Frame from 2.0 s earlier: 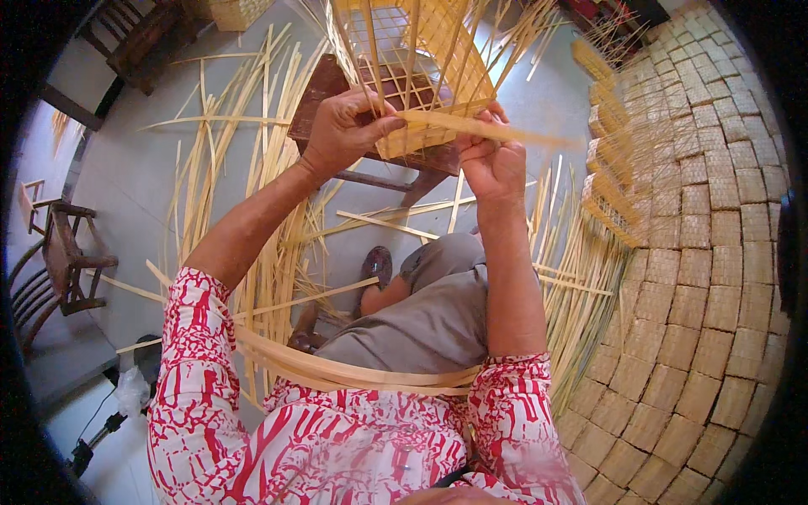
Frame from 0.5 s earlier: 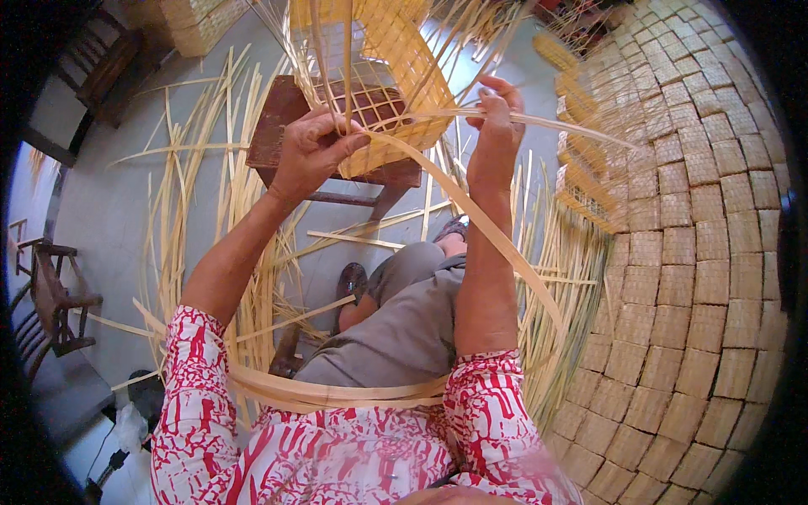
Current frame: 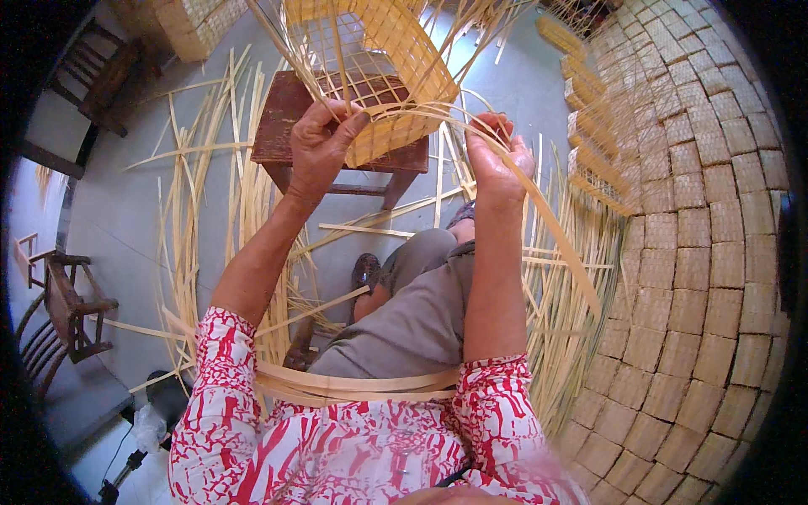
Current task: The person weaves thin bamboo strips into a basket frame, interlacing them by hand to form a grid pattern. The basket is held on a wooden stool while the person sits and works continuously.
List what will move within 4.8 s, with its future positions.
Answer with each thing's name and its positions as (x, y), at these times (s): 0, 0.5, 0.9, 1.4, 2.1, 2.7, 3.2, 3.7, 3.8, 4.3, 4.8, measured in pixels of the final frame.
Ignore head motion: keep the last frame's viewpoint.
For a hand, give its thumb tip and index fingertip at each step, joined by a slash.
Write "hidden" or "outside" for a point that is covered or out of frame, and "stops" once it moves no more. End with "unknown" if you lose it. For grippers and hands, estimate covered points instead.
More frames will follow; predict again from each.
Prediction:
partly woven bamboo basket: (369, 78) (378, 58) (350, 83) (357, 90) (343, 68) (341, 73) (338, 74) (350, 94) (352, 103) (336, 142) (318, 81)
long thin bamboo weaving strip: (511, 167) (523, 122) (447, 90) (427, 115) (386, 115) (386, 117) (400, 114) (475, 137) (490, 131) (337, 156) (439, 85)
left hand: (363, 117)/(356, 119) (372, 98)/(365, 100) (296, 98)/(295, 99) (304, 94)/(297, 82) (343, 119)/(329, 105) (351, 111)/(341, 104) (369, 107)/(379, 89) (350, 126)/(355, 122) (346, 135)/(350, 130) (322, 152)/(318, 118) (304, 121)/(301, 110)
right hand: (516, 136)/(510, 124) (551, 105)/(518, 102) (438, 95)/(447, 81) (447, 114)/(442, 110) (394, 120)/(395, 122) (392, 121)/(389, 121) (387, 115)/(387, 112) (375, 127)/(386, 121) (378, 131)/(398, 124) (347, 140)/(382, 132) (331, 103)/(343, 95)

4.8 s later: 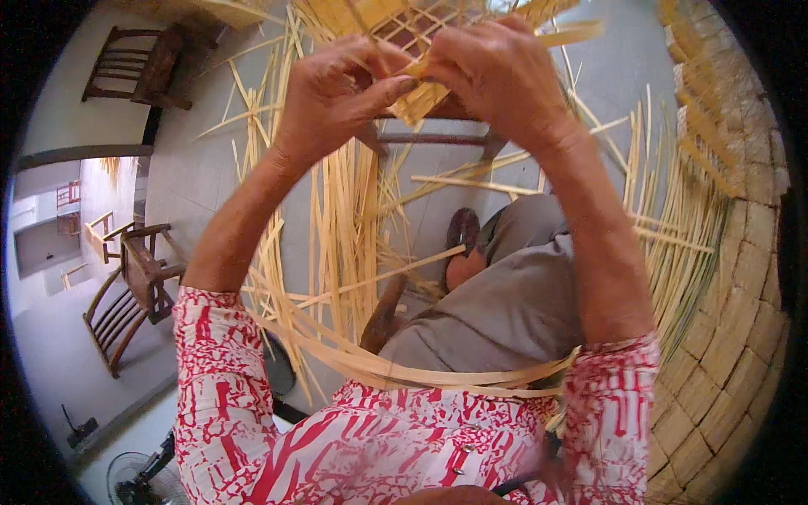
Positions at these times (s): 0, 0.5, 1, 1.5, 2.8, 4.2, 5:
partly woven bamboo basket: (410, 38) (461, 1) outside outside (436, 33) (430, 11) (443, 17)
long thin bamboo weaving strip: (555, 37) (519, 43) (567, 189) (581, 128) (506, 53) (575, 70) (597, 2)
left hand: (403, 83)/(398, 71) (440, 64)/(434, 59) (444, 64)/(430, 58) (439, 58)/(431, 52) (308, 82)/(306, 82) (456, 52)/(459, 42) (463, 31)/(459, 23)
right hand: (432, 61)/(444, 51) (548, 38)/(539, 28) (468, 33)/(462, 25) (543, 13)/(538, 19) (537, 47)/(513, 57) (540, 56)/(535, 40) (524, 27)/(516, 29)

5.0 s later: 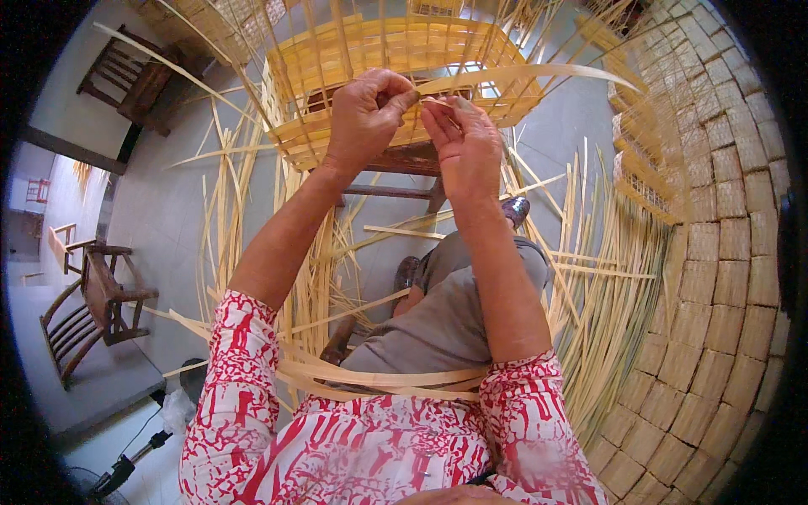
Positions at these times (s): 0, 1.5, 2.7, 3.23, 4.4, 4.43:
partly woven bamboo basket: (398, 86) (353, 93) (357, 85) (350, 84) (382, 146) (382, 147)
long thin bamboo weaving strip: (524, 72) (494, 201) (499, 126) (506, 98) (513, 153) (512, 154)
left hand: (412, 99)/(410, 92) (409, 123)/(405, 116) (409, 92)/(404, 92) (382, 97)/(387, 91) (398, 161)/(392, 153) (395, 165)/(390, 158)
right hand: (460, 97)/(454, 98) (444, 96)/(437, 81) (532, 131)/(521, 124) (491, 116)/(520, 90) (418, 153)/(423, 146) (417, 156)/(423, 149)

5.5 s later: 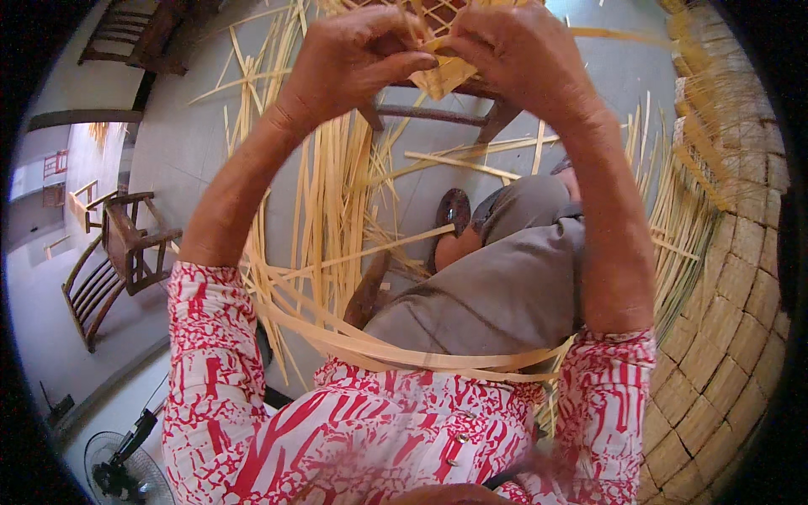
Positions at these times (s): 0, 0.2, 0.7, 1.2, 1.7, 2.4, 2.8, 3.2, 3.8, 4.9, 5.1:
partly woven bamboo basket: (436, 28) outside outside outside outside outside outside outside (478, 8) stops
long thin bamboo weaving strip: (581, 34) (587, 22) (555, 14) (542, 147) (569, 56) (568, 7) (582, 11) (554, 10) (621, 80) (651, 111) (651, 111)
left hand: (421, 57)/(419, 43) (406, 39)/(400, 34) (409, 45)/(404, 39) (418, 37)/(414, 29) (418, 37)/(413, 30) (411, 30)/(408, 24) (418, 41)/(407, 37) (354, 48)/(351, 49) (332, 54)/(317, 13) outside/(353, 504) outside
right hand: (456, 39)/(482, 42) (465, 16)/(477, 16) outside outside outside (619, 9)/outside outside (540, 25)/(528, 21) (541, 45)/(539, 43) (529, 410)/(521, 407) (527, 401)/(524, 399)

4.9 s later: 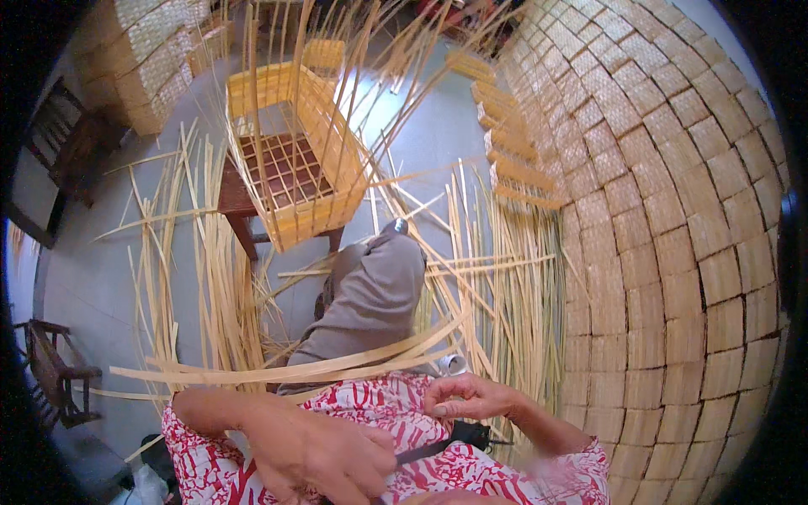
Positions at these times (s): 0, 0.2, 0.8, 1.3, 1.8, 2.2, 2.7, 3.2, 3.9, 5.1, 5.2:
partly woven bamboo basket: (293, 154) (293, 154) (293, 154) (293, 154) (293, 154) (293, 154) (293, 154) (280, 165) (255, 188) (266, 230) (269, 226)
long thin bamboo weaving strip: (410, 175) (410, 175) (410, 175) (410, 175) (410, 175) (410, 175) (410, 175) (415, 174) (367, 181) (272, 225) (275, 221)
left hand: outside outside (290, 503)/(323, 504) outside outside outside (335, 480)/(378, 449) (252, 250)/(250, 235) (267, 196)/(266, 185) (274, 221)/(271, 210) (272, 224)/(271, 214)
right hand: (435, 410)/(431, 415) (439, 415)/(439, 418) (467, 462)/(459, 445) (483, 468)/(473, 453) (485, 464)/(471, 445) (481, 434)/(472, 422) (481, 286)/(478, 284) (350, 192)/(351, 189) (279, 194)/(280, 186) (278, 211)/(296, 200) (280, 208)/(297, 200)

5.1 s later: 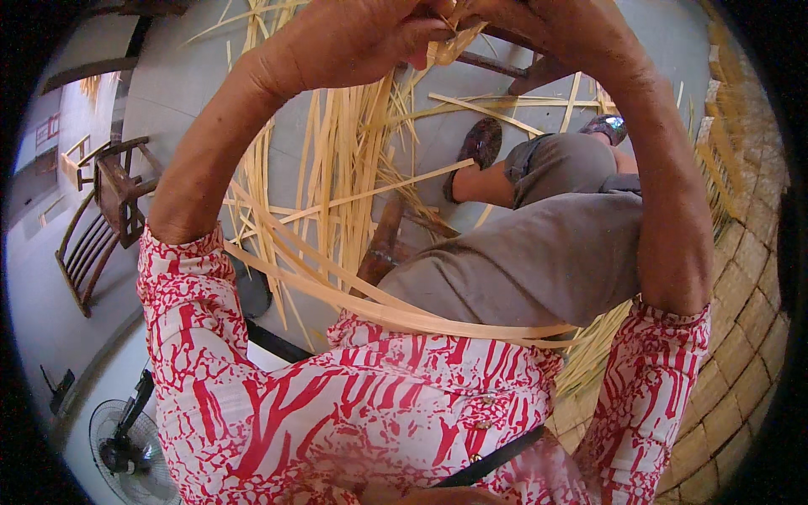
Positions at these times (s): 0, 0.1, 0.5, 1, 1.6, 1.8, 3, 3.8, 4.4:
partly woven bamboo basket: (442, 28) (453, 23) outside hidden hidden hidden outside outside outside
long thin bamboo weaving strip: (452, 25) (462, 21) hidden outside (587, 79) (586, 90) outside outside outside
left hand: (460, 21)/(459, 0) (453, 24)/(455, 7) outside outside outside outside outside outside outside
right hand: (470, 8)/(506, 6) (473, 5)/(506, 6) outside outside outside outside outside outside outside

